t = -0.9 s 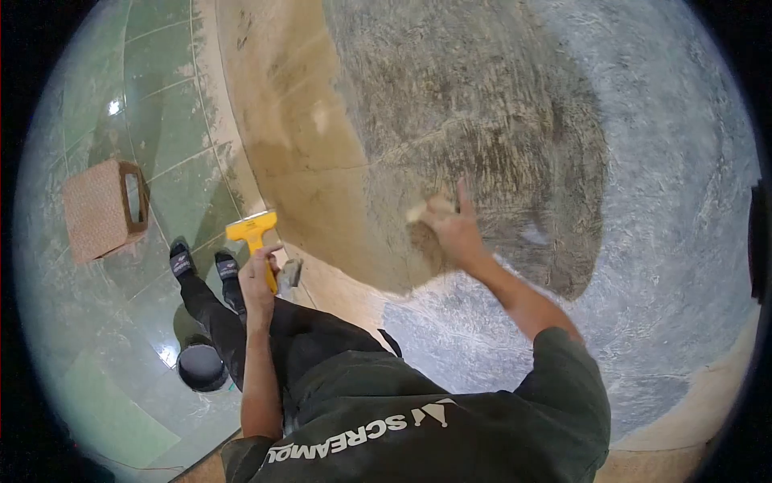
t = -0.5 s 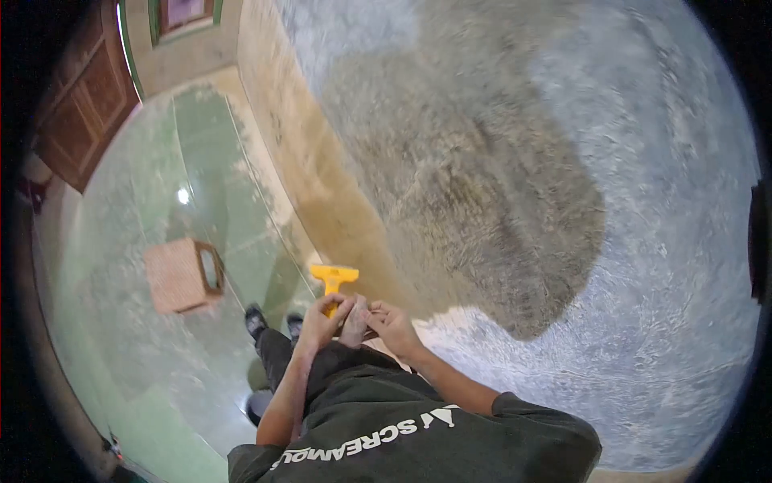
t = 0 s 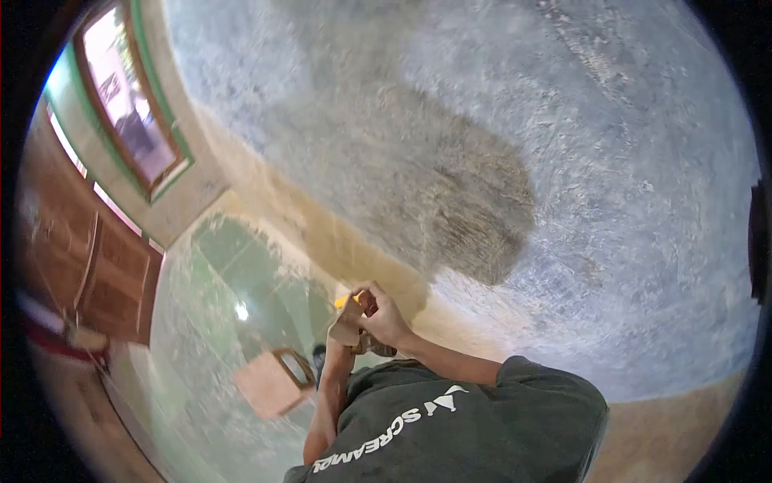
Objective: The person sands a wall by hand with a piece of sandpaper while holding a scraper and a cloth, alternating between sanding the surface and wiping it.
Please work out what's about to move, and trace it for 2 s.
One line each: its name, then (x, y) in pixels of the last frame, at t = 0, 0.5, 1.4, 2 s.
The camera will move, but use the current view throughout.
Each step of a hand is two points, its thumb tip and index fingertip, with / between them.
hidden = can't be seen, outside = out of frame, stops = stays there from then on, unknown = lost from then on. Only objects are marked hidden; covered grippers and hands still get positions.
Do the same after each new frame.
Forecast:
yellow scraper: (343, 302) (318, 223) (345, 119) (347, 152)
piece of sandpaper: (365, 288) (340, 219) (355, 280) (416, 244)
grey-beige cloth: (375, 347) (314, 272) (308, 143) (310, 166)
left hand: (359, 316)/(361, 307) (311, 225)/(320, 244) (315, 113)/(319, 130) (321, 142)/(321, 153)
right hand: (346, 314)/(356, 294) (348, 218)/(348, 216) (372, 290)/(371, 277) (403, 241)/(411, 245)

